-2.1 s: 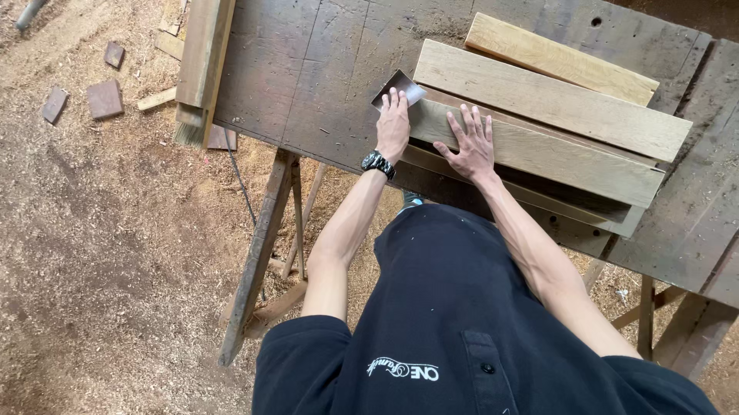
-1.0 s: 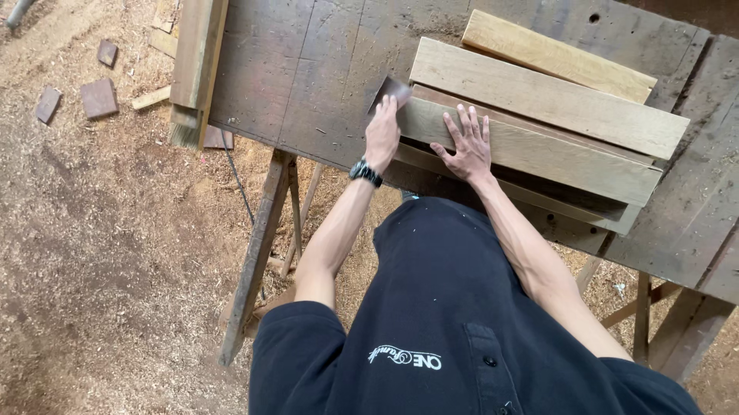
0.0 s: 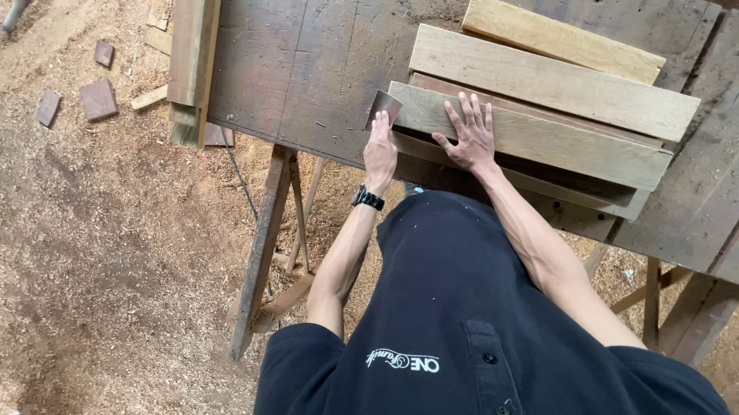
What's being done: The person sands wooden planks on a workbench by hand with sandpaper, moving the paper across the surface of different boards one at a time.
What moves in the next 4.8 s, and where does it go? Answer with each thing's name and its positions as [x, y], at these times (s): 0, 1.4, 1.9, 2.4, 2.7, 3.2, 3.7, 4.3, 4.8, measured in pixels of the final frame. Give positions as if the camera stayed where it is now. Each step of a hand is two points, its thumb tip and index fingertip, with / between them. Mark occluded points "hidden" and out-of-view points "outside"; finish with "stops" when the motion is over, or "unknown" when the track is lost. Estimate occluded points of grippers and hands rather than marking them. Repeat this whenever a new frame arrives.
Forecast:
dark brown sandpaper piece: [383, 111] [402, 116] [390, 111] [388, 109] [385, 100] [382, 111] [384, 112] [377, 111] [385, 103]
left hand: [382, 141]/[382, 111] [395, 145]/[402, 116] [384, 142]/[389, 113] [383, 139]/[385, 111] [384, 127]/[383, 99] [381, 138]/[380, 111] [386, 146]/[381, 115] [382, 130]/[375, 108] [385, 127]/[382, 100]

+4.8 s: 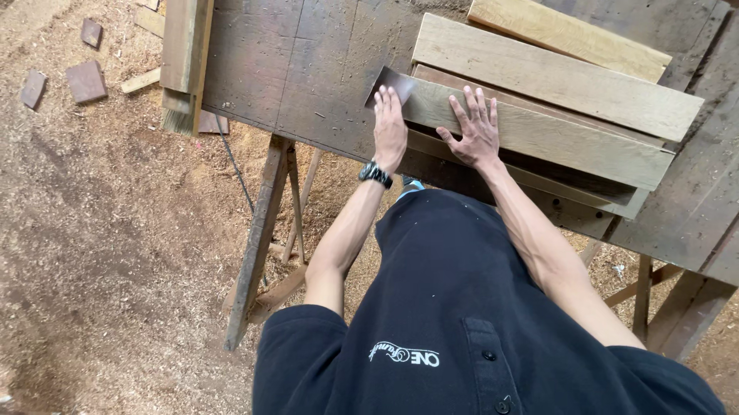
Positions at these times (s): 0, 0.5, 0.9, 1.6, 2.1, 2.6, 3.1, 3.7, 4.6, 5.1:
dark brown sandpaper piece: [390, 89] [397, 77] [415, 100] [444, 111] [585, 142] [546, 142] [552, 143] [569, 144] [623, 179] [626, 182]
left hand: [390, 114]/[388, 86] [392, 100]/[396, 74] [406, 127]/[414, 99] [439, 138]/[436, 110] [449, 145]/[457, 95] [447, 144]/[454, 95] [444, 144]/[452, 93] stops
right hand: [437, 132]/[452, 97] [436, 133]/[450, 97] [442, 131]/[456, 96] [457, 129]/[450, 118] [575, 158]/[568, 161] [524, 144]/[533, 125] [535, 142]/[531, 135] [552, 147]/[561, 128] [605, 175]/[614, 162] [605, 185]/[608, 172]

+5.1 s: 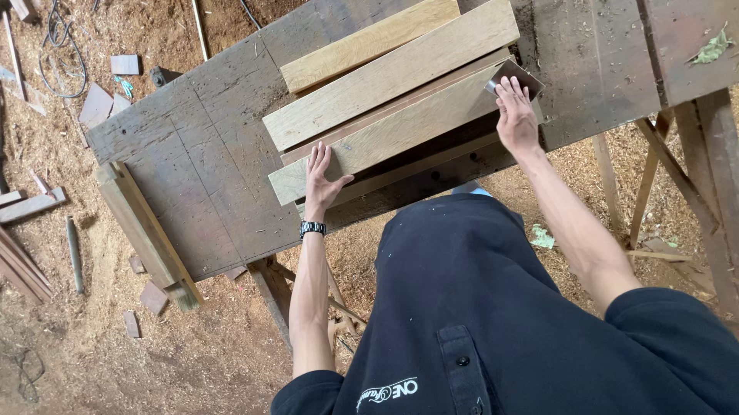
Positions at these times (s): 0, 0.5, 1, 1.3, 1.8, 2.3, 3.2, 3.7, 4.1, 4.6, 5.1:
dark brown sandpaper piece: [514, 82] [509, 66] [497, 67] [494, 72] [497, 66] [504, 59] [470, 74] [429, 89] [416, 97] [415, 104] [450, 89]
right hand: [499, 99]/[494, 87] [495, 85]/[490, 72] [481, 86]/[478, 69] [485, 87]/[479, 76] [488, 85]/[480, 72] [493, 82]/[487, 64] [465, 89]/[460, 76] [430, 104]/[424, 92] [422, 122]/[403, 101] [419, 128]/[406, 101] [447, 113]/[436, 85]

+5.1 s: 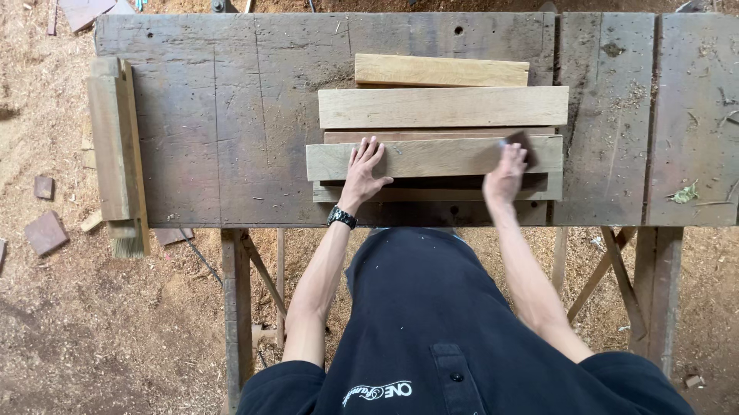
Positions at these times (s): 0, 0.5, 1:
dark brown sandpaper piece: [518, 149] [542, 147] [521, 142]
right hand: [506, 168]/[508, 141] [532, 160]/[530, 142] [515, 157]/[507, 146]

